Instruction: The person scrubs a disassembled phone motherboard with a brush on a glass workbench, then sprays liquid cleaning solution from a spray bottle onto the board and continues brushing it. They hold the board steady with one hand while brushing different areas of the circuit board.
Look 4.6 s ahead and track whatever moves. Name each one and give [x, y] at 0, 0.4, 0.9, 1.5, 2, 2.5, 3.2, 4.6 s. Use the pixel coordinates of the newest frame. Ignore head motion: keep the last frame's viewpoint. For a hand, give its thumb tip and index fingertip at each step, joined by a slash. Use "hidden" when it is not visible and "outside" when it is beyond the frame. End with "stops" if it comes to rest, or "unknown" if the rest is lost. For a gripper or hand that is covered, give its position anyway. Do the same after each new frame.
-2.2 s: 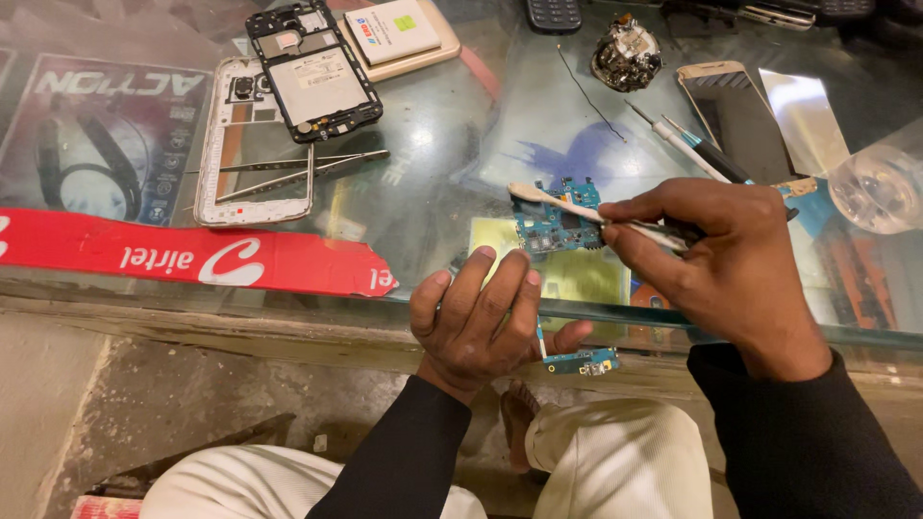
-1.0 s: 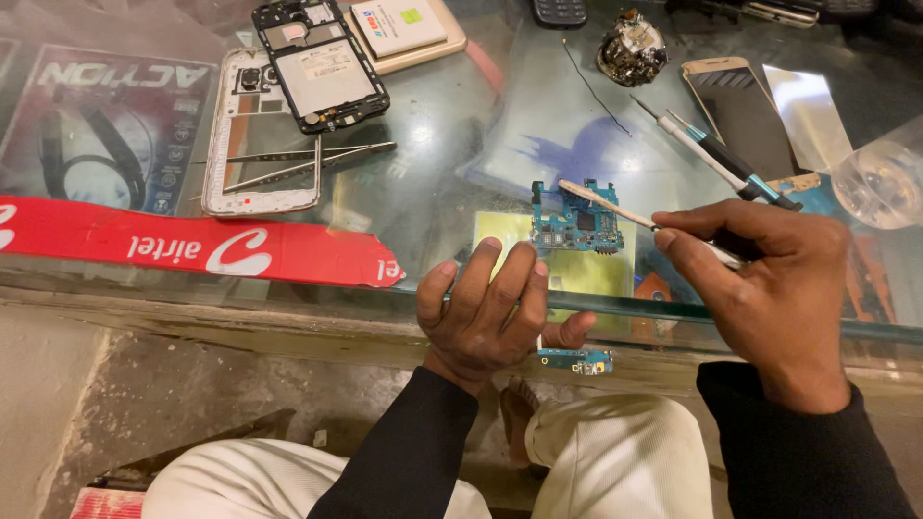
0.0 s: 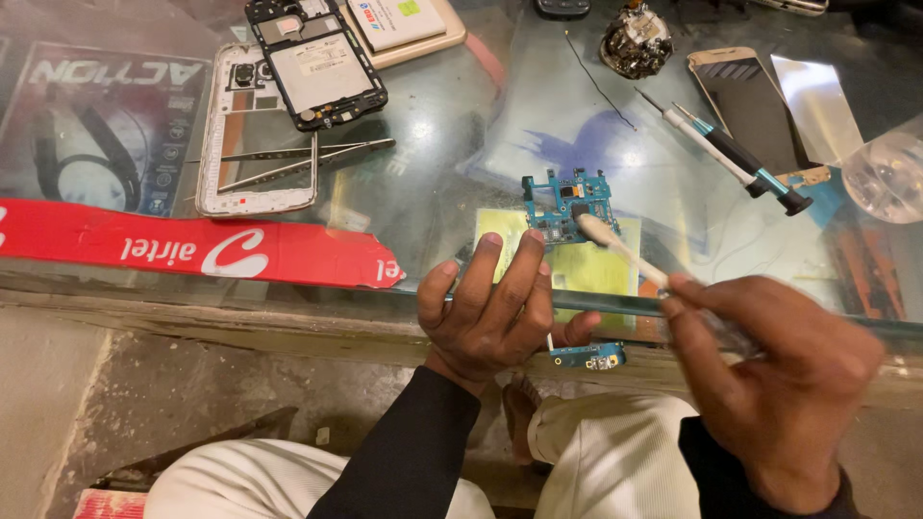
white toothbrush with blue bristles: [656, 277] [647, 278] [652, 266] [615, 289] [589, 292] [564, 276] [585, 301] [579, 260]
left hand: [592, 311]/[536, 275] [593, 311]/[539, 275] [595, 310]/[540, 280] [564, 307]/[532, 293] [545, 276]/[541, 282] [544, 283]/[540, 279] [551, 288]/[539, 278] [546, 278]/[541, 278]
right hand: [669, 291]/[683, 277] [648, 318]/[661, 308] [631, 295]/[639, 280] [625, 311]/[639, 296] [598, 318]/[605, 301] [572, 313]/[581, 293] [592, 335]/[598, 316] [585, 282]/[590, 259]

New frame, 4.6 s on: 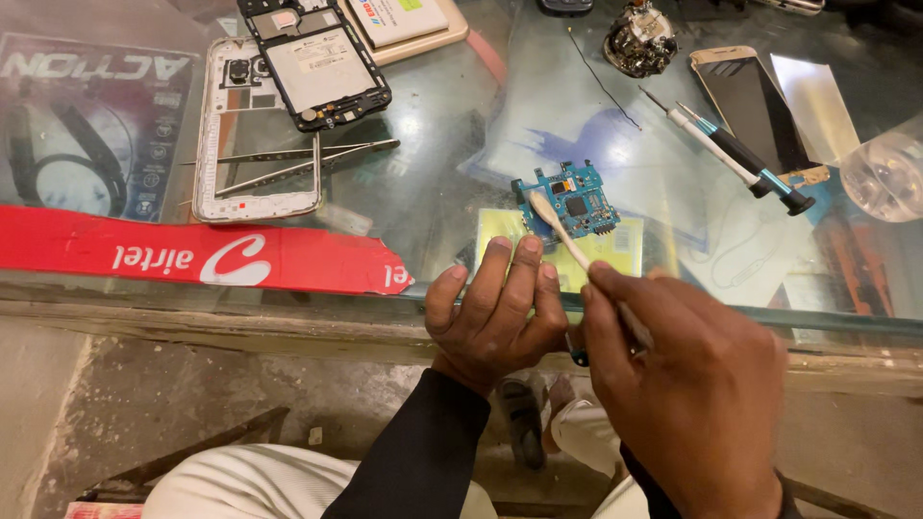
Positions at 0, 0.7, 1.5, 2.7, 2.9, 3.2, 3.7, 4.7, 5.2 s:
white toothbrush with blue bristles: [583, 261] [614, 287] [652, 247] [631, 146] stops
blue phone motherboard: [565, 206] [567, 209] [558, 207] [556, 210] [552, 195] [555, 194] [565, 215] [593, 219] [579, 204]
left hand: [546, 277]/[542, 278] [586, 301]/[544, 274] [594, 310]/[539, 267] [552, 300]/[526, 256] [536, 322]/[526, 241] [559, 348]/[559, 307] [460, 291]/[420, 247] [516, 310]/[488, 257] [597, 326]/[539, 245]
right hand: [589, 283]/[594, 260] [620, 314]/[627, 292] [628, 256]/[639, 234] [647, 160]/[637, 148] stops

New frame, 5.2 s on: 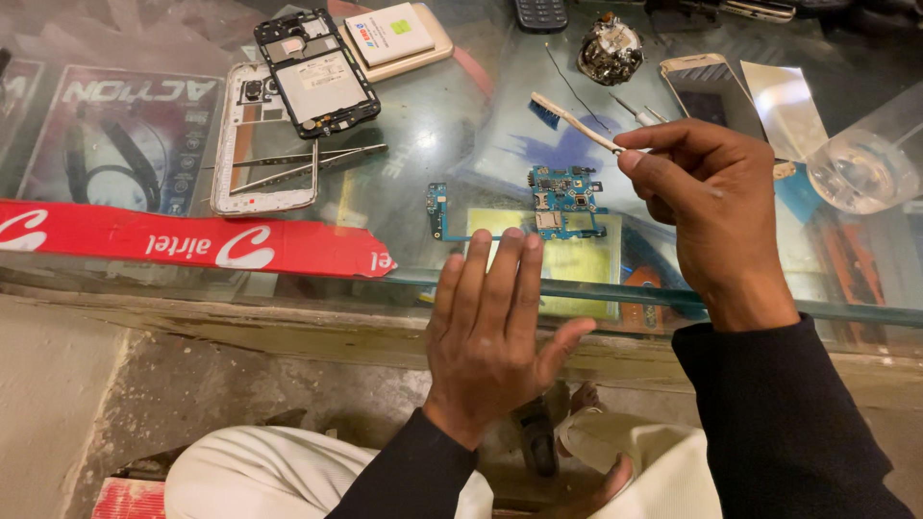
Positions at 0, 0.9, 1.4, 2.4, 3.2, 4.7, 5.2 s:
white toothbrush with blue bristles: [614, 148] [528, 224] [524, 211] [524, 212] [631, 183] [583, 281] [584, 293]
blue phone motherboard: [564, 203] [570, 222] [561, 210] [560, 210] [586, 223] stops
left hand: [584, 319]/[526, 242] [587, 305]/[546, 254] [588, 306]/[546, 253] [590, 308]/[547, 252] [589, 301]/[549, 250] [587, 301]/[554, 243] [584, 303]/[556, 246]
right hand: [626, 160]/[621, 146] [533, 234]/[530, 212] [540, 221]/[539, 203] [536, 221]/[536, 204] [650, 193]/[653, 179] [587, 332]/[585, 290] [585, 351]/[588, 310]

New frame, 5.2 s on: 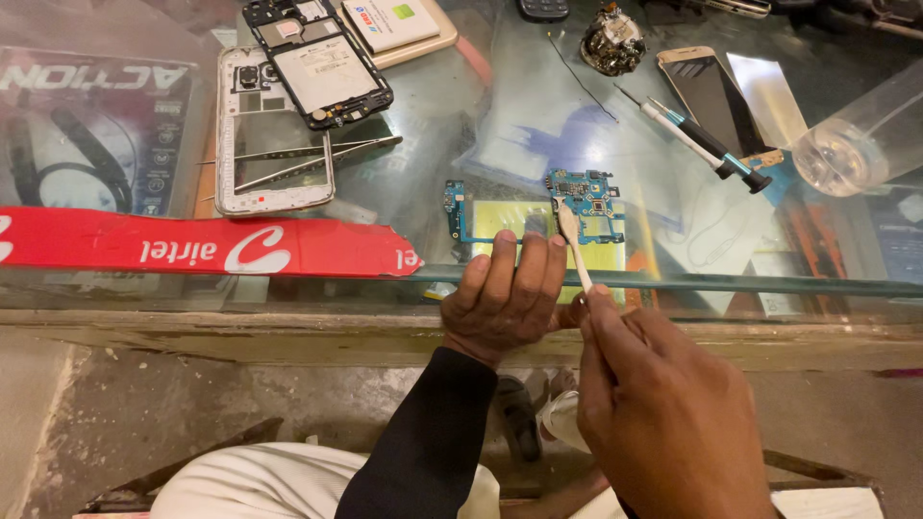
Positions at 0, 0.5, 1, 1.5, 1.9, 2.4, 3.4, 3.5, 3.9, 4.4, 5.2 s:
white toothbrush with blue bristles: [587, 281] [595, 291] [601, 290] [588, 269] [578, 211] [585, 248] [603, 255] [615, 279] [620, 252] [614, 248] [600, 283]
blue phone motherboard: [581, 206] [579, 206] [574, 204] [564, 196] [564, 196] [566, 198] [563, 200] stops
left hand: [585, 291]/[556, 236] [585, 293]/[553, 237] [581, 293]/[548, 234] [590, 286]/[551, 219] [570, 275]/[549, 222] [594, 286]/[549, 220] [591, 288]/[542, 223] [588, 292]/[541, 225] stops
right hand: [591, 338]/[591, 297] [602, 351]/[602, 313] [601, 344]/[605, 307] [596, 326]/[593, 287] [578, 243]/[573, 221] [584, 289]/[582, 260] [605, 297]/[602, 262] [617, 320]/[613, 285] [620, 284]/[620, 259] [615, 285]/[615, 256] [597, 316]/[599, 282]

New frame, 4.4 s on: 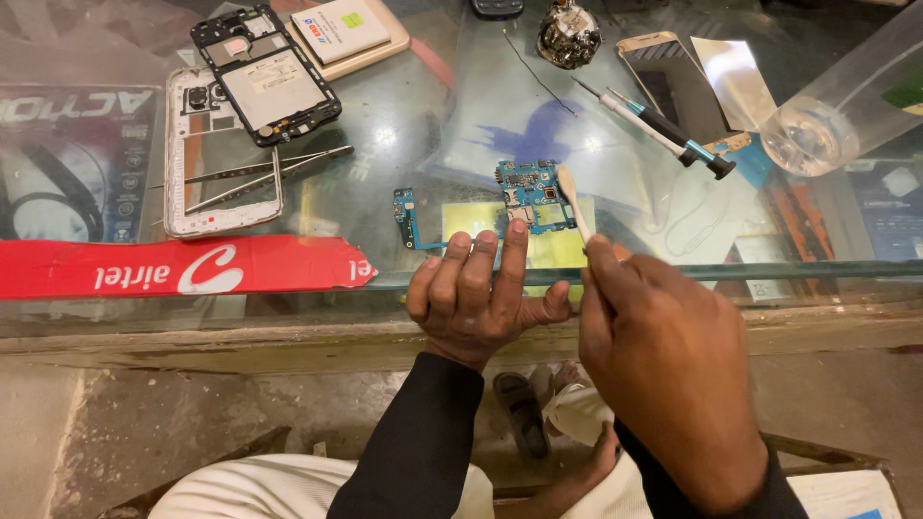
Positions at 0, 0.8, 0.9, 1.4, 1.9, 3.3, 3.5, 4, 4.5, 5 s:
white toothbrush with blue bristles: [588, 242] [574, 279] [549, 292] [525, 300] [541, 294] [563, 286] [562, 282] [556, 286] [555, 284] [566, 301]
left hand: [567, 284]/[516, 221] [562, 289]/[510, 222] [561, 288]/[507, 223] [551, 277]/[500, 267] [551, 282]/[501, 271] [566, 288]/[509, 229] [562, 284]/[508, 230] [563, 287]/[506, 233] [564, 287]/[512, 236] [566, 284]/[517, 234]
right hand: [592, 280]/[590, 250] [573, 312]/[572, 278] [556, 336]/[554, 290] [540, 358]/[535, 311] [548, 348]/[546, 295] [569, 337]/[568, 295] [565, 331]/[566, 288] [558, 344]/[560, 291] [560, 336]/[558, 289] [569, 355]/[567, 306]

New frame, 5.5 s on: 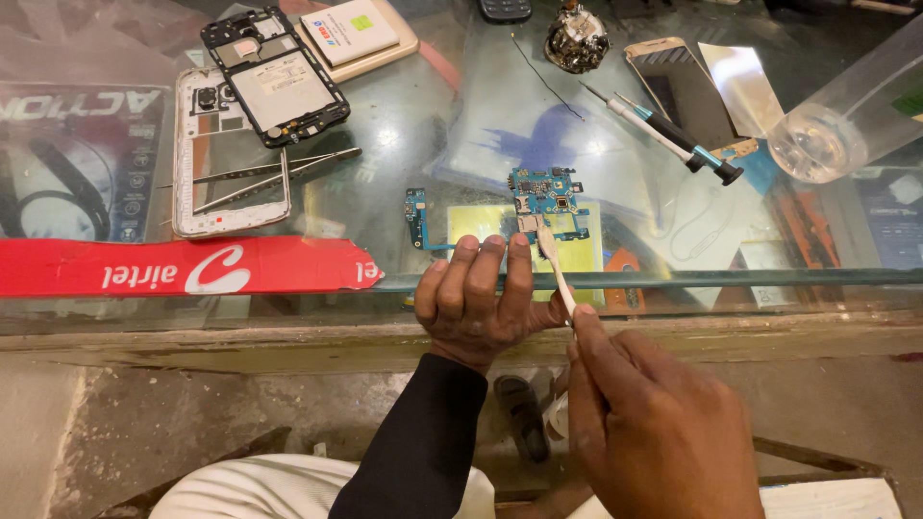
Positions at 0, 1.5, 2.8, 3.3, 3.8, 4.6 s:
white toothbrush with blue bristles: [571, 306] [570, 291] [565, 273] [561, 286] [572, 309] [556, 224]
left hand: [574, 288]/[517, 237] [571, 283]/[518, 231] [565, 285]/[522, 241] [560, 290]/[518, 239] [569, 289]/[518, 238] [550, 279]/[513, 235]
right hand: [575, 354]/[574, 309] [575, 352]/[575, 303] [569, 314]/[569, 281] [568, 336]/[564, 300] [576, 362]/[576, 316] [556, 252]/[557, 236]

